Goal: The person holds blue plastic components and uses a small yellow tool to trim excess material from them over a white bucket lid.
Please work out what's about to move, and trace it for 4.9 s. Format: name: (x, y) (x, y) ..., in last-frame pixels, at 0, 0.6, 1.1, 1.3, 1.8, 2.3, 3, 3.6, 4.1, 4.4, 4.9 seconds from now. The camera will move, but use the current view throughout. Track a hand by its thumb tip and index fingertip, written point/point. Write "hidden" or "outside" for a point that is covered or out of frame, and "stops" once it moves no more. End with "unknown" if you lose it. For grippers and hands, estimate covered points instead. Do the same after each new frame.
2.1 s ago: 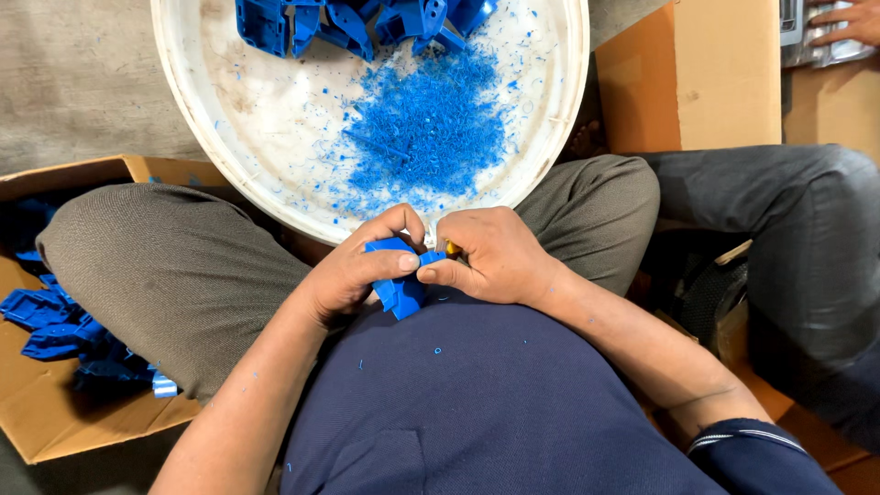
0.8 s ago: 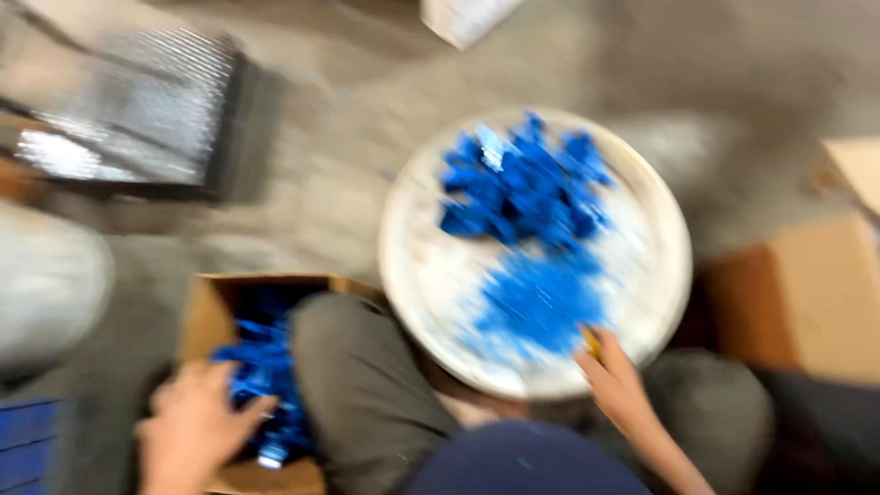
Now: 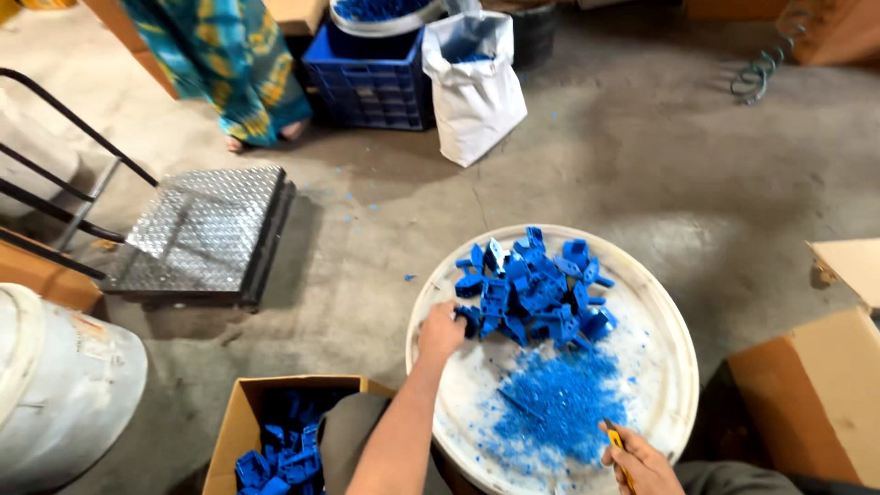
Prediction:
yellow utility knife: (620, 456) (608, 407) (614, 440) (609, 428) (607, 448) (584, 456) (551, 468) (550, 472) stops
blue plastic component: (466, 320) (547, 425) (566, 447) (565, 438) (495, 401) (528, 455) (527, 463) (528, 468) stops
left hand: (464, 318)/(457, 305) (546, 414)/(543, 399) (572, 455)/(566, 442) (574, 447)/(566, 437) (503, 397)/(501, 386) (528, 403)/(529, 404) (548, 424)/(546, 411) (552, 428)/(548, 416) stops
right hand: (608, 443)/(599, 421) (586, 411)/(584, 392) (594, 444)/(600, 436) (592, 436)/(599, 433) (591, 450)/(592, 440) (577, 465)/(562, 444) outside/(548, 470) outside/(551, 476) outside/(556, 481) outside/(558, 492) outside/(555, 483)

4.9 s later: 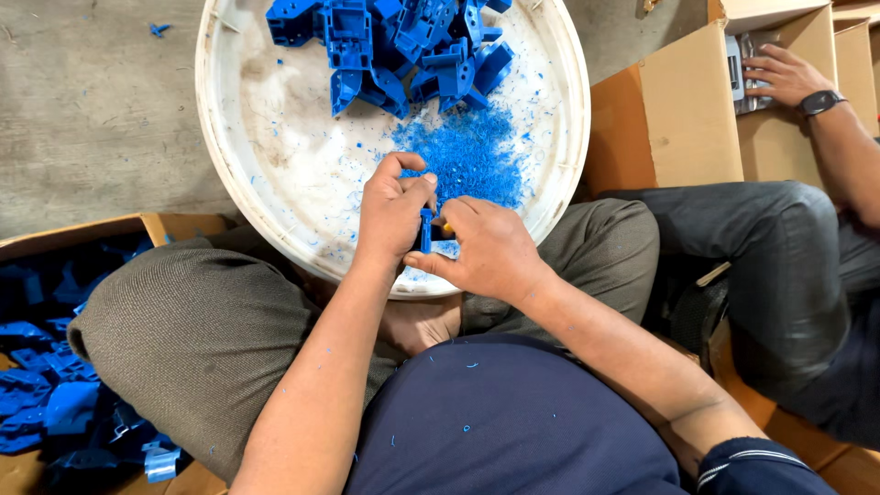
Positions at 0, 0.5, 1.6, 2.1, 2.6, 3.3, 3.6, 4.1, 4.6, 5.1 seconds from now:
yellow utility knife: (447, 228) (443, 233) (445, 236) (445, 246) (472, 216) (445, 202) (437, 206) (437, 215) (445, 216) (442, 205)
blue plastic component: (425, 228) (424, 226) (427, 226) (428, 228) (452, 202) (416, 208) (412, 217) (418, 215) (427, 204) (417, 206)
left hand: (433, 178)/(426, 167) (432, 177)/(427, 166) (431, 176)/(421, 166) (432, 176)/(424, 166) (431, 165)/(425, 163) (404, 169)/(408, 194) (403, 169)/(407, 194) (415, 167)/(408, 207) (419, 167)/(410, 196) (408, 194)/(399, 194)
right hand: (410, 263)/(450, 233) (407, 259)/(445, 236) (408, 260)/(454, 244) (410, 263)/(455, 256) (435, 227)/(462, 228) (401, 245)/(443, 206) (398, 262)/(443, 212) (397, 256)/(447, 224) (420, 226)/(453, 235) (407, 227)/(442, 217)

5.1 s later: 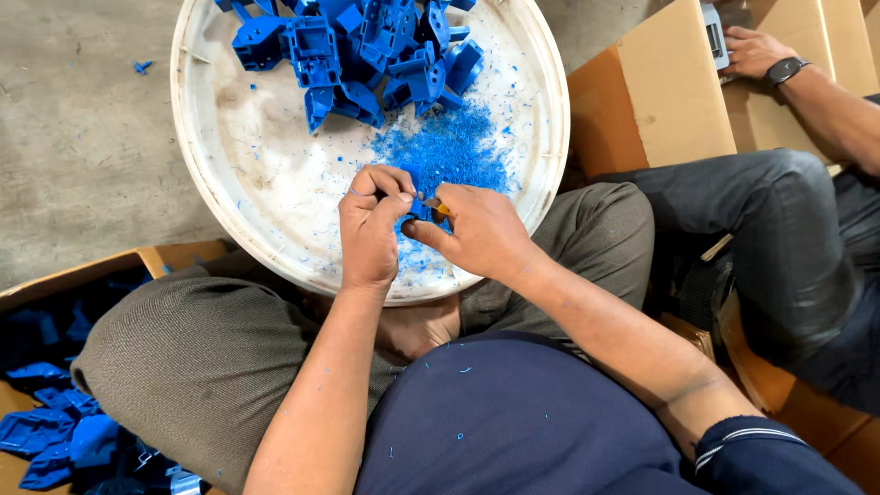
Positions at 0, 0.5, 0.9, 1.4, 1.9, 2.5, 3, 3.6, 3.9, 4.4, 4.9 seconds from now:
yellow utility knife: (440, 208) (437, 211) (431, 217) (425, 223) (419, 229) hidden hidden hidden hidden hidden (460, 207)
blue plastic component: (415, 212) (418, 209) (416, 212) (396, 219) (404, 222) (413, 226) (420, 224) (422, 223) (424, 223) (422, 224) (420, 207)
left hand: (405, 201)/(396, 202) (409, 201)/(397, 202) (407, 188)/(402, 192) (377, 171)/(378, 193) (432, 153)/(431, 171) (399, 182)/(393, 210) (413, 171)/(400, 211) (415, 172)/(401, 210) (415, 172)/(401, 212) (408, 172)/(402, 209) (422, 168)/(425, 185)
right hand: (407, 234)/(442, 219) (412, 225)/(443, 226) (415, 226)/(446, 230) (439, 212)/(433, 215) (420, 244)/(410, 230) (454, 238)/(440, 229) (434, 248)/(436, 241) (435, 249)/(436, 239) (434, 248)/(435, 239) (434, 236)/(435, 225) (460, 212)/(451, 200)

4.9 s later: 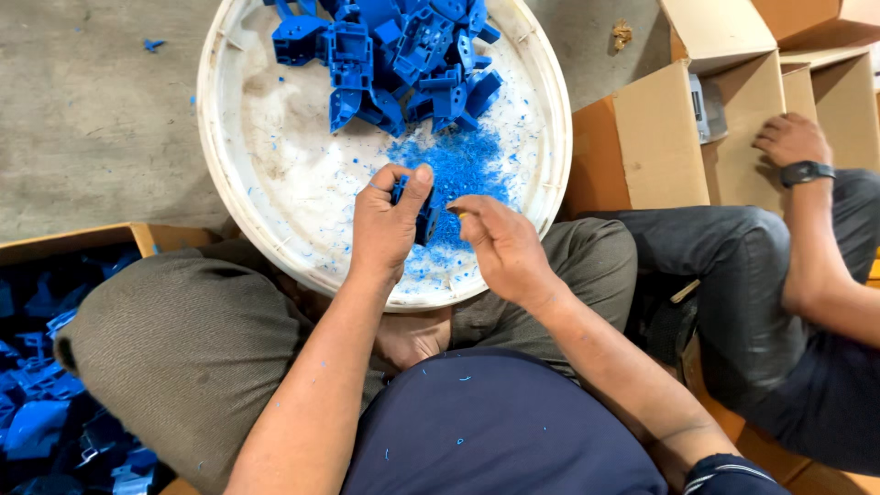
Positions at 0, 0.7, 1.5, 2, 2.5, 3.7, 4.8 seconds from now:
yellow utility knife: (461, 214) (451, 221) (448, 229) (444, 234) (443, 230) (445, 243) (456, 193)
left hand: (427, 173)/(426, 190) (430, 176)/(427, 200) (415, 167)/(415, 197) (415, 169)/(416, 196) (415, 168)/(415, 198) (401, 163)/(405, 192) (406, 161)/(410, 174)
right hand: (460, 219)/(452, 206) (416, 266)/(451, 220) (411, 264)/(444, 232) (410, 265)/(448, 237) (407, 262)/(445, 234) (409, 252)/(448, 247) (464, 192)/(466, 196)

